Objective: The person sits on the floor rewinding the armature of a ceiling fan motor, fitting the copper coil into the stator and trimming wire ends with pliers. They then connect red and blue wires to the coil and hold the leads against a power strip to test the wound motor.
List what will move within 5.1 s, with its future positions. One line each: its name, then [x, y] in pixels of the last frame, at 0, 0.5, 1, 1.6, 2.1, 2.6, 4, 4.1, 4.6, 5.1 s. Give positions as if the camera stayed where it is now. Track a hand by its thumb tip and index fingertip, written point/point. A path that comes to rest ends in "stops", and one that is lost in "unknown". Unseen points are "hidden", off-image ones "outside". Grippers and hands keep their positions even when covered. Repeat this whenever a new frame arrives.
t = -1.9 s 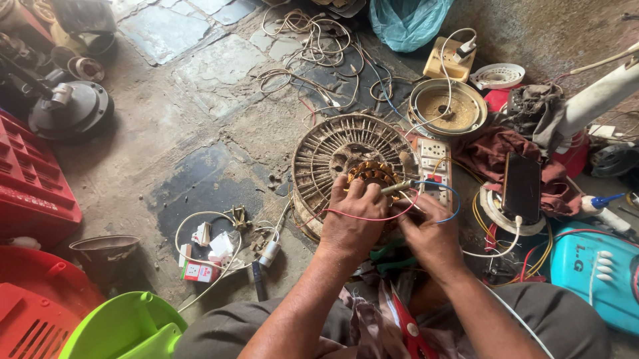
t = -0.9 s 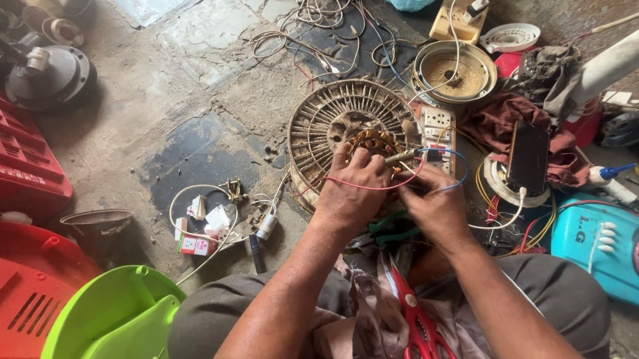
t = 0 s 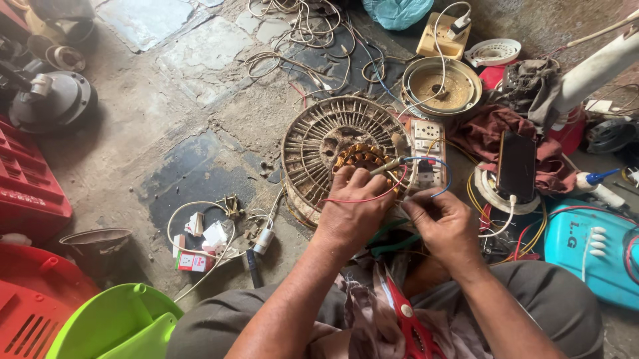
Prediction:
copper-wound fan stator with shaft and leads: [361, 169] [365, 172] [365, 174] [372, 178] stops
small brown sandpaper piece: [398, 142] [398, 142] [398, 142] [404, 139] hidden hidden [454, 174] [471, 173] hidden hidden
left hand: [382, 200]/[385, 196] [371, 197]/[388, 180] [369, 194]/[377, 183] [378, 182]/[380, 162] [344, 176]/[340, 161] [334, 158]/[331, 153] [345, 158]/[342, 153] stops
right hand: [408, 206]/[412, 203] [404, 195]/[402, 180] [403, 200]/[403, 189] [383, 137]/[396, 131] [424, 172]/[421, 160] [399, 196]/[401, 188] [454, 171]/[457, 158] [475, 171]/[473, 159] [409, 194]/[408, 181] [447, 174]/[444, 170]

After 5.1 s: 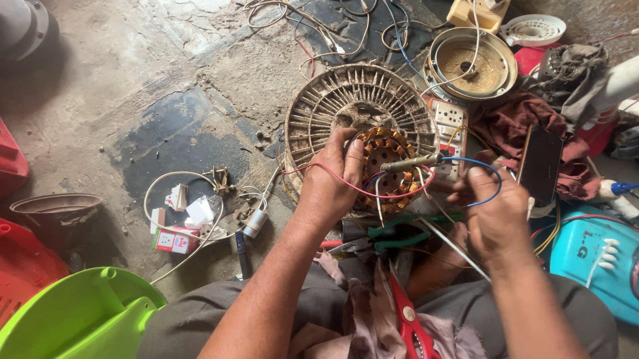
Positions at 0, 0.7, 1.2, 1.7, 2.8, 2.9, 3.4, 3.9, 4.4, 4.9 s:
copper-wound fan stator with shaft and leads: [384, 170] [383, 169] [371, 181] [375, 185] stops
small brown sandpaper piece: hidden hidden hidden hidden hidden hidden hidden [419, 202] [435, 218] [445, 214]
left hand: [358, 141]/[353, 132] [363, 144]/[358, 124] [346, 139]/[358, 148] [355, 138]/[361, 143] [361, 141]/[360, 145] [361, 140]/[362, 141] [357, 142]/[359, 144] [357, 143]/[359, 146] [356, 142]/[358, 145] [357, 141]/[363, 147]
right hand: [470, 169]/[466, 164] [415, 182]/[411, 182] [496, 172]/[497, 164] [443, 220]/[440, 209] [408, 206]/[405, 197] [415, 203]/[414, 190] [435, 210]/[432, 199] [428, 201]/[422, 194] [446, 224]/[440, 201] [412, 212]/[400, 193]

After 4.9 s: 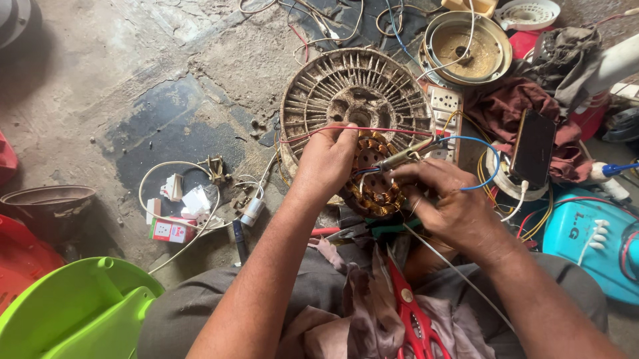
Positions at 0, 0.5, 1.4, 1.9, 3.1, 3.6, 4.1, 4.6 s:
copper-wound fan stator with shaft and leads: [371, 174] [373, 168] [370, 168] [369, 168] [368, 163] stops
small brown sandpaper piece: [440, 198] [450, 194] [463, 181] [400, 177] [458, 158] [453, 167] [448, 176] [396, 230]
left hand: [353, 127]/[359, 132] [358, 125]/[353, 121] [355, 121]/[353, 118] [355, 120]/[352, 119] [342, 117]/[352, 124] [344, 119]/[354, 127] [345, 120]/[351, 124] [338, 118]/[348, 117]
right hand: [409, 196]/[396, 177] [463, 187]/[457, 175] [475, 180]/[471, 163] [405, 187]/[404, 179] [463, 163]/[459, 157] [415, 184]/[404, 172] [450, 180]/[461, 158] [398, 210]/[399, 219]

